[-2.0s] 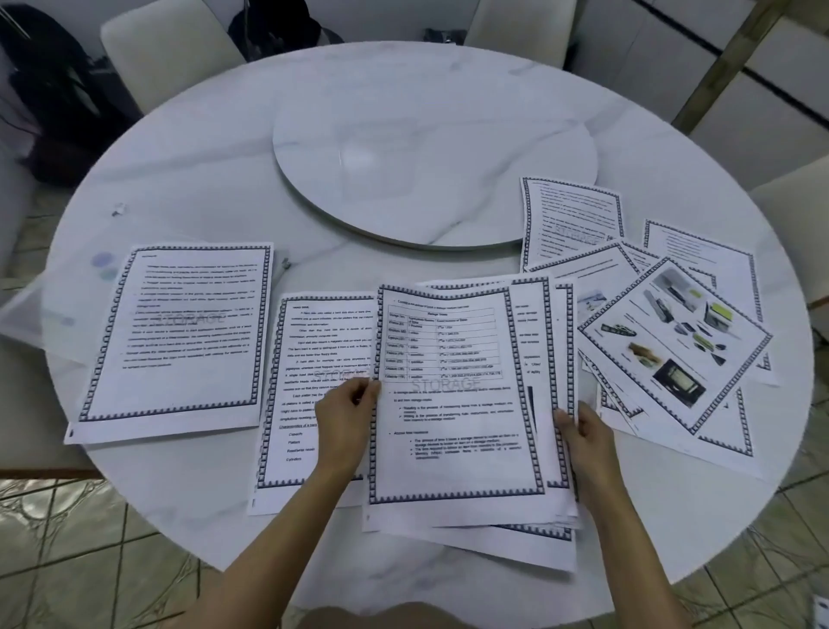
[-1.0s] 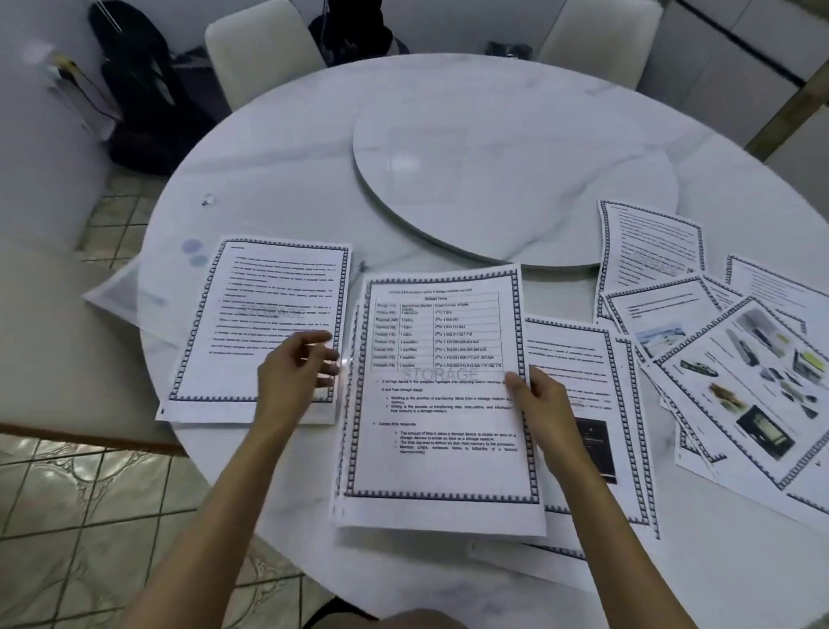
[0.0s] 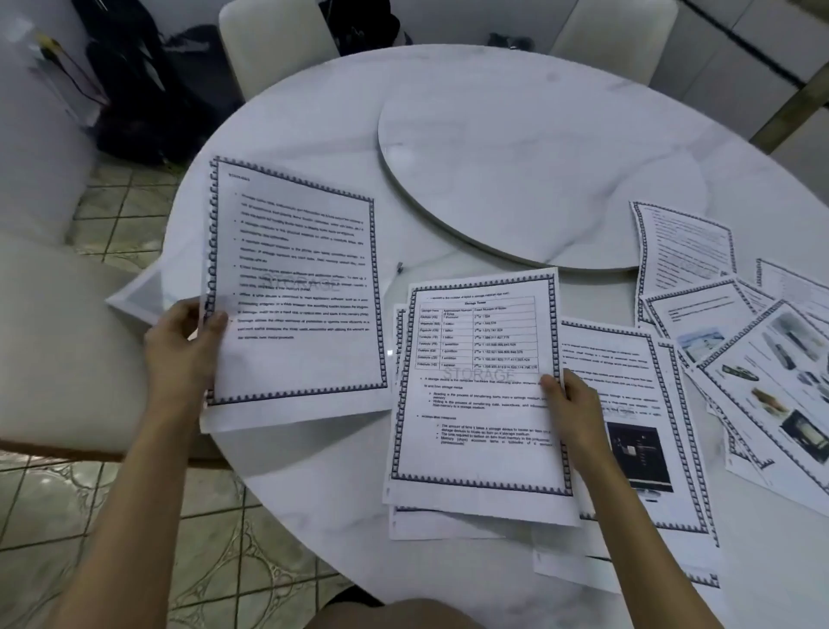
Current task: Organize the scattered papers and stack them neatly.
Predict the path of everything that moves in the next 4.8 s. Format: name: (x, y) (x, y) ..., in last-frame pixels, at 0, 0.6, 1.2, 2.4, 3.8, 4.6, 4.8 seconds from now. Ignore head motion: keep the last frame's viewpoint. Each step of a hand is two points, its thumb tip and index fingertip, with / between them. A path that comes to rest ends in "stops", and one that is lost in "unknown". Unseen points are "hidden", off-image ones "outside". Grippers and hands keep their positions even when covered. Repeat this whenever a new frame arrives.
sheet with storage terms table: (482, 396) (486, 332) hidden hidden hidden hidden hidden
bulleted text sheet headed Storage: (295, 292) (364, 321) (357, 363) (336, 382) (391, 352) (440, 292) (462, 264)
text sheet with short list at bottom: (447, 524) (447, 524) (447, 524) (457, 416) (530, 394) (588, 287) (669, 298)
left hand: (222, 310)/(222, 298) (279, 322)/(284, 314) (291, 369)/(291, 357) (265, 389)/(264, 376) (312, 365)/(320, 352) (377, 342)/(369, 314) (380, 336)/(377, 323)
right hand: (542, 374)/(545, 400) (481, 306)/(469, 308) (488, 344)/(468, 348) (470, 382)/(515, 365) (528, 346)/(517, 338) (520, 329)/(516, 346) (545, 324)/(542, 322)

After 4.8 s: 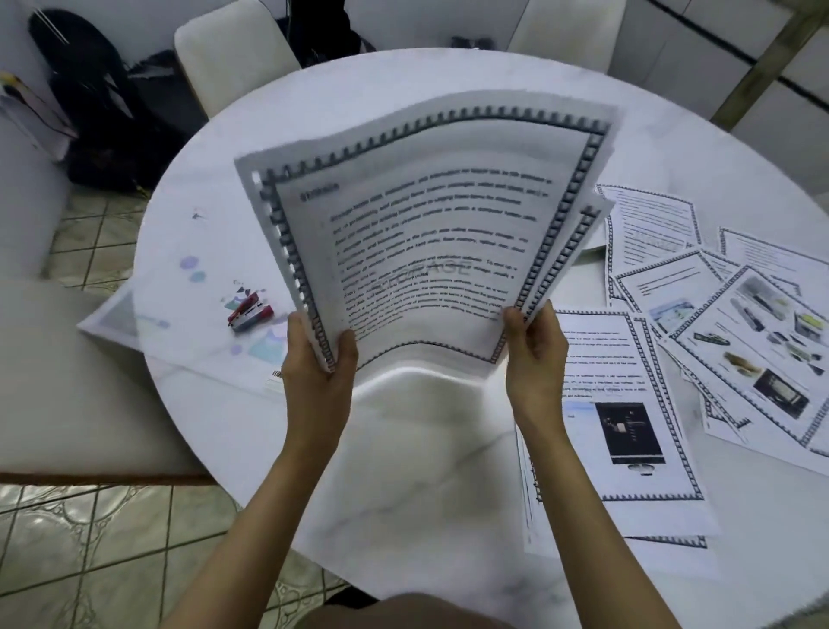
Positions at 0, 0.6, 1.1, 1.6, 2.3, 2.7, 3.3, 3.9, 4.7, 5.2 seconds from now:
bulleted text sheet headed Storage: (421, 253) (414, 305) (374, 389) (351, 392) stops
sheet with monitor picture: (606, 412) (606, 412) (606, 412) (606, 412) (607, 415) (619, 425) (645, 412) (709, 415) (666, 424) (658, 409)
sheet with hard disk diagram: (667, 555) (667, 555) (667, 555) (667, 555) (667, 555) (667, 555) (701, 565) (625, 433) (531, 406) (536, 406)
left hand: (346, 330)/(339, 317) (351, 343)/(356, 334) (318, 394)/(310, 388) (359, 359)/(349, 332) (527, 394)/(535, 403) (519, 403)/(539, 407) (542, 402)/(546, 404) (524, 388)/(528, 384) (421, 365)/(419, 361) (431, 382)/(397, 334)
right hand: (506, 304)/(501, 301) (490, 340)/(490, 347) (494, 391)/(485, 378) (666, 404)/(672, 392) (642, 400)/(657, 394) (659, 395)/(653, 386) (697, 390)/(687, 386) (780, 409)/(775, 405) (731, 425)/(740, 418) (720, 402)/(716, 403)

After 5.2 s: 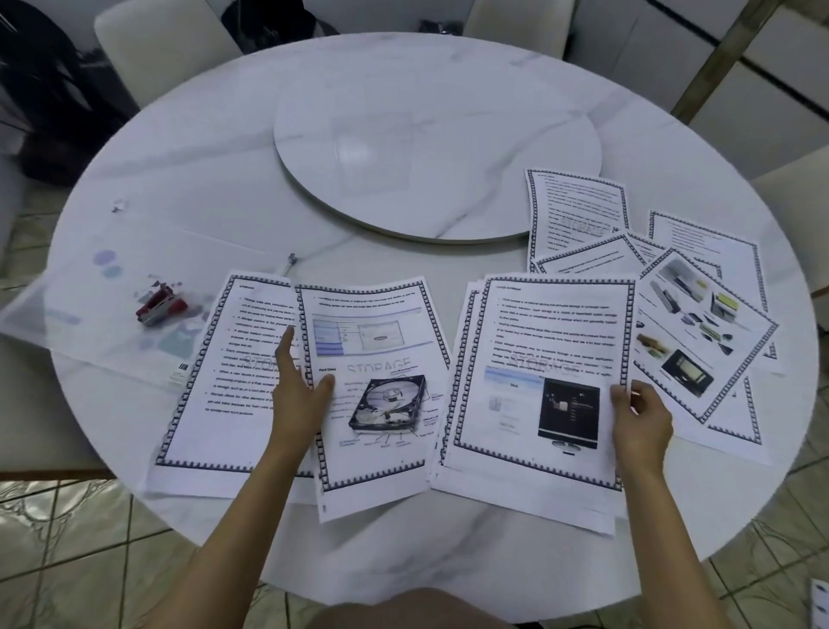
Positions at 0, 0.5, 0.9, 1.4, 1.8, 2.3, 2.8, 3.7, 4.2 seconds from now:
sheet with monitor picture: (544, 392) (483, 369) (466, 388) (493, 387) (514, 396) stops
sheet with hard disk diagram: (376, 392) (358, 429) (358, 429) (343, 449) (307, 420) (227, 394) (271, 397) (346, 408) (377, 345)
sheet with numbered list: hidden hidden (382, 409) (388, 399) (383, 374) (305, 325) (357, 330) (471, 385) (529, 365)
left hand: (329, 371)/(295, 325) (361, 360)/(383, 369) (383, 385)/(384, 400) (372, 378)/(367, 399) (339, 344)/(327, 325) (260, 294)/(262, 268) (297, 300)/(314, 287) (316, 354)/(318, 343) (296, 307)/(300, 299)
right hand: (618, 383)/(618, 384) (552, 366)/(549, 362) (535, 371)/(531, 375) (557, 372)/(555, 375) (595, 389)/(610, 369) (533, 395)/(532, 379) (438, 359)/(415, 362) (535, 374)/(531, 377) (598, 373)/(592, 369)

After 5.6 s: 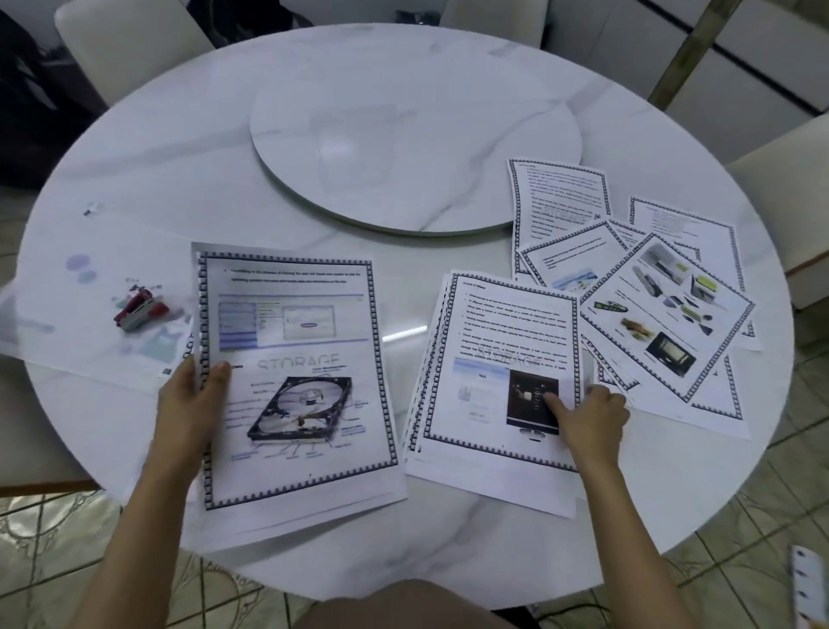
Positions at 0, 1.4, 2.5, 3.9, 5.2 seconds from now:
sheet with monitor picture: (503, 383) (574, 380) (685, 451) stops
sheet with hard disk diagram: (298, 386) (269, 415) (246, 406) (260, 411) (252, 408)
half-filled text sheet: hidden (425, 388) (425, 388) (460, 352) (590, 384)
sheet with memory card pictures: hidden hidden hidden (367, 391) (422, 386)
left hand: (225, 358)/(229, 346) (205, 388)/(205, 382) (176, 379)/(180, 374) (189, 382)/(192, 379) (192, 385)/(191, 385)
right hand: (547, 396)/(594, 394) (654, 375)/(655, 374) (462, 400)/(498, 373) (525, 354)/(520, 354) (472, 376)/(487, 355)

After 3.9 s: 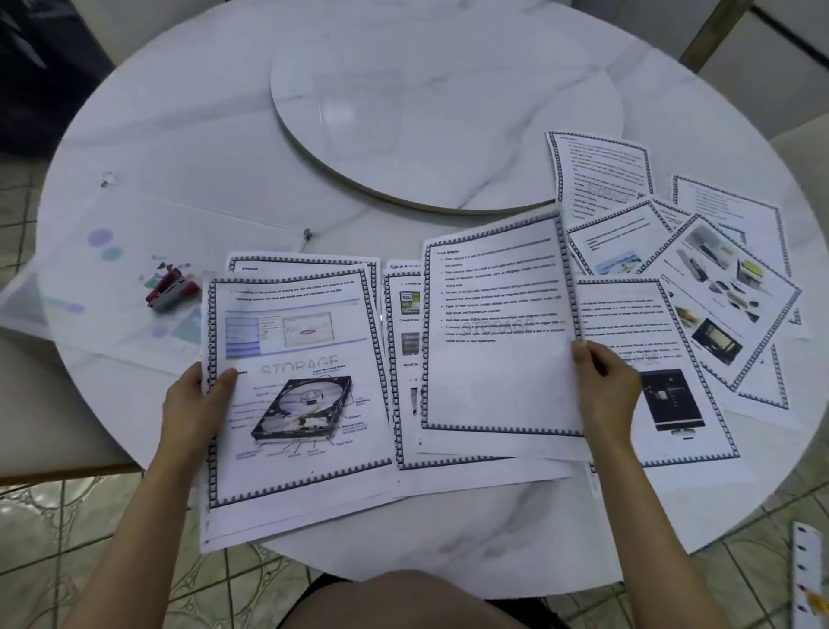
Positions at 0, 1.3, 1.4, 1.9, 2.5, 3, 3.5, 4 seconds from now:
sheet with hard disk diagram: (301, 396) (291, 392) (293, 391) (292, 390) (301, 394) (303, 395) (299, 393) (292, 344)
half-filled text sheet: (503, 337) (618, 287) stops
sheet with memory card pictures: (409, 376) (467, 372) (467, 373) (464, 376) (643, 369) (655, 399) stops
sheet with dense bulleted text: hidden hidden hidden (468, 368) (468, 368) (468, 368) (465, 367) (494, 343)
left hand: (230, 367)/(230, 363) (233, 369)/(229, 369) (232, 371)/(227, 369) (231, 370)/(224, 368) (232, 368)/(230, 364) (233, 367)/(232, 362) (229, 362)/(231, 355) (215, 312)/(222, 302)
right hand: (578, 342)/(571, 341) (519, 363)/(533, 341) (514, 362)/(536, 340) (529, 351)/(530, 345) (709, 346)/(713, 343) (614, 355)/(612, 349) (509, 382)/(551, 367) (558, 349)/(560, 345)

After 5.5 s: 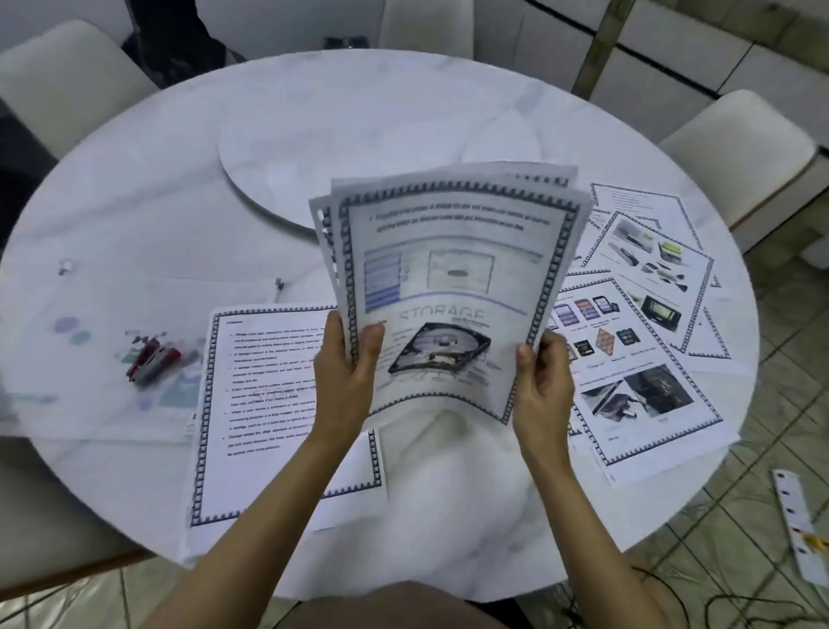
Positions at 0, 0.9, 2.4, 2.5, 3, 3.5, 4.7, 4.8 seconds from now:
sheet with hard disk diagram: (447, 305) (450, 373) (417, 342) (404, 334) (317, 327) (300, 327) (335, 325) (340, 327)
half-filled text sheet: (583, 279) (583, 279) (583, 279) (583, 279) (583, 279) (583, 279) (602, 346) (601, 346)
sheet with memory card pictures: (624, 376) (624, 376) (617, 347) (612, 339) (534, 335) (508, 332) (463, 403) (463, 403)
left hand: (379, 323)/(373, 310) (394, 378)/(387, 370) (375, 373)/(358, 366) (360, 372)/(342, 362) (270, 374)/(256, 361) (246, 374)/(235, 359) (290, 367)/(278, 350) (295, 367)/(285, 354)
right hand: (520, 340)/(519, 340) (528, 365)/(524, 356) (683, 324)/(675, 321) (678, 319)/(672, 315) (606, 317)/(601, 311) (584, 318)/(583, 312) (631, 362)/(659, 357) (629, 364)/(663, 361)

